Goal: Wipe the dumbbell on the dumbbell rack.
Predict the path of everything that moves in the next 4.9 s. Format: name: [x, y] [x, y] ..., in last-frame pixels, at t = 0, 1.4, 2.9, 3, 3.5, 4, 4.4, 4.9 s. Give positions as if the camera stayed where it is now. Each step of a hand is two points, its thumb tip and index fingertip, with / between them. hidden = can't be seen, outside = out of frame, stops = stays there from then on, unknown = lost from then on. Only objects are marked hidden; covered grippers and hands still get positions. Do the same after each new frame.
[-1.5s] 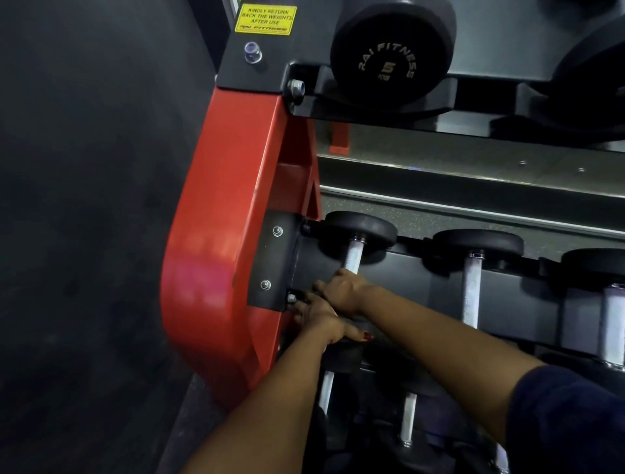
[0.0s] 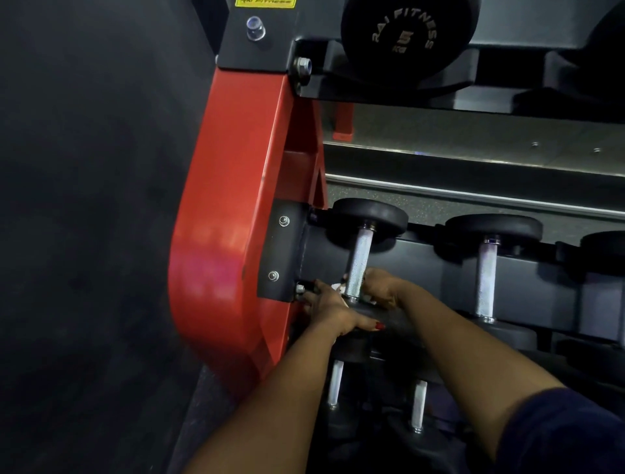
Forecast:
crumpled white wipe: [339, 287] [352, 241] [367, 250] [367, 262] [355, 286] [347, 265] [384, 238] [346, 285]
right hand: [352, 293]/[345, 288] [363, 239]/[358, 239] [372, 262]/[371, 256] [376, 266]/[374, 261] [363, 278]/[354, 282] [348, 292]/[348, 290] [347, 256]/[349, 256] [345, 277]/[332, 271]

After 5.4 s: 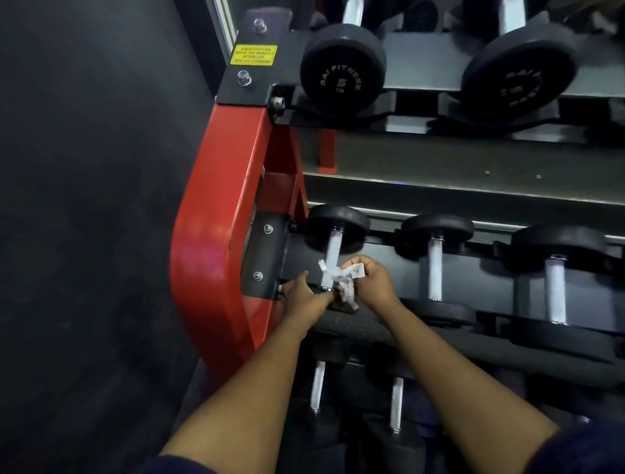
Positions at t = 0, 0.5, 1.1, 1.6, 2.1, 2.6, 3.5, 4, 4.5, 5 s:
crumpled white wipe: [343, 279] [370, 343] [374, 413] outside outside outside [324, 432] [319, 411] [321, 386] [310, 392]
left hand: [338, 295]/[305, 273] [359, 320]/[374, 332] [381, 424]/[382, 400] outside outside outside [316, 452]/[315, 426] [309, 435]/[313, 424] [326, 429]/[318, 430] [303, 396]/[308, 400]
right hand: [349, 282]/[345, 274] [382, 348]/[371, 346] [373, 423]/[373, 410] outside outside outside [329, 434]/[328, 429] [324, 414]/[324, 408] [324, 388]/[325, 377] [312, 399]/[317, 392]

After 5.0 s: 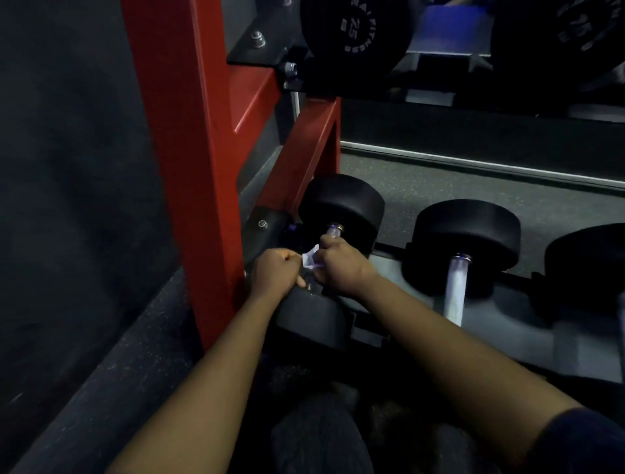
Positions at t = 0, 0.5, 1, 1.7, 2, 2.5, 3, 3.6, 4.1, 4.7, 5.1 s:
crumpled white wipe: [311, 258] [314, 262] [308, 270] [300, 281] [313, 258] [320, 235] [344, 244] [341, 252] [329, 239] [317, 268] [308, 289]
left hand: [299, 258]/[306, 269] [299, 258]/[307, 267] [291, 258]/[295, 257] [286, 269]/[289, 271] [287, 272]/[288, 274] [289, 278]/[292, 275] [290, 274]/[299, 273] [288, 275]/[297, 274] [287, 274]/[297, 274] [286, 273]/[289, 264] [281, 277]/[276, 257]
right hand: [312, 263]/[321, 265] [320, 263]/[318, 259] [302, 277]/[304, 277] [309, 280]/[306, 282] [322, 265]/[316, 259] [330, 248]/[328, 248] [340, 240]/[347, 249] [333, 257]/[335, 246] [334, 243]/[332, 234] [315, 240]/[323, 250] [317, 278]/[319, 281]

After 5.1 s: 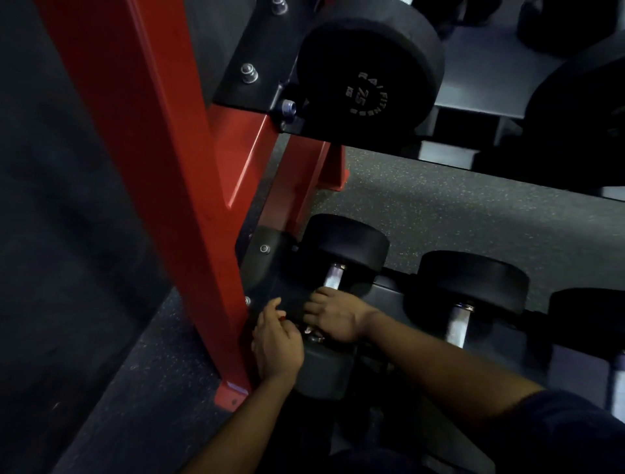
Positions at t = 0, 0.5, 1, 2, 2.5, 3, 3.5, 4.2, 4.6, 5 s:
crumpled white wipe: [311, 331] [350, 270] [339, 278] [344, 284] [319, 288] [323, 313] [327, 338] [332, 329] [352, 322] [419, 324]
left hand: [284, 325]/[279, 300] [287, 323]/[287, 303] [288, 325]/[290, 304] [288, 324]/[296, 310] [289, 322]/[295, 310] [284, 315]/[273, 301] [285, 316]/[275, 301] [288, 319]/[279, 300] [318, 310]/[317, 300] [396, 327]/[399, 325]
right hand: [320, 321]/[322, 320] [330, 288]/[332, 285] [340, 284]/[342, 276] [344, 279]/[345, 288] [326, 296]/[324, 293] [304, 327]/[300, 314] [324, 332]/[327, 327] [333, 341]/[326, 330] [356, 334]/[359, 314] [425, 327]/[428, 310]

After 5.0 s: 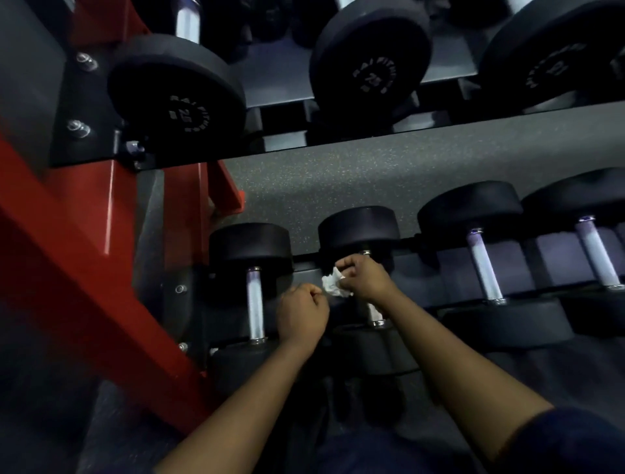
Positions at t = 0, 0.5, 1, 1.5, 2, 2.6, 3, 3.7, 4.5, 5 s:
crumpled white wipe: [335, 283] [379, 299] [367, 275] [355, 283] [362, 269] [374, 263] [377, 309] [363, 263] [353, 290] [364, 300]
left hand: [316, 295]/[319, 292] [365, 315]/[368, 316] [358, 316]/[362, 318] [352, 319]/[351, 311] [352, 319]/[355, 314] [355, 316]/[359, 312] [355, 316]/[360, 313] [355, 316]/[360, 313] [347, 328]/[319, 308] [347, 325]/[324, 305]
right hand: [339, 283]/[337, 269] [384, 295]/[376, 292] [370, 301]/[360, 296] [364, 289]/[368, 285] [368, 271]/[365, 267] [375, 269]/[374, 258] [380, 306]/[365, 310] [368, 272]/[362, 262] [369, 317]/[364, 317] [364, 314]/[356, 309]

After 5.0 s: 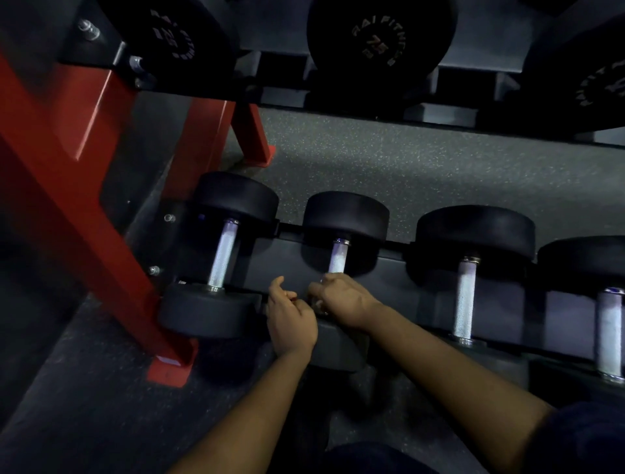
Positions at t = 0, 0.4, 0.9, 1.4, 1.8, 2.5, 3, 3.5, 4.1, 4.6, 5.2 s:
crumpled white wipe: [323, 288] [328, 299] [334, 314] [318, 302] [349, 315] [344, 245] [352, 249] [351, 252] [337, 247] [339, 249] [333, 262]
left hand: [294, 304]/[280, 278] [294, 303]/[288, 281] [302, 302]/[308, 304] [301, 301]/[308, 302] [302, 302]/[312, 302] [313, 297]/[309, 313] [312, 298]/[310, 312] [310, 298]/[308, 313] [313, 298]/[312, 313] stops
right hand: [318, 301]/[313, 294] [322, 300]/[316, 297] [344, 313]/[337, 312] [315, 307]/[312, 300] [348, 314]/[344, 315] [346, 245]/[349, 250] [351, 249]/[345, 254] [353, 254]/[354, 256] [316, 273]/[324, 263] [336, 254]/[341, 255] [347, 259]/[336, 259]

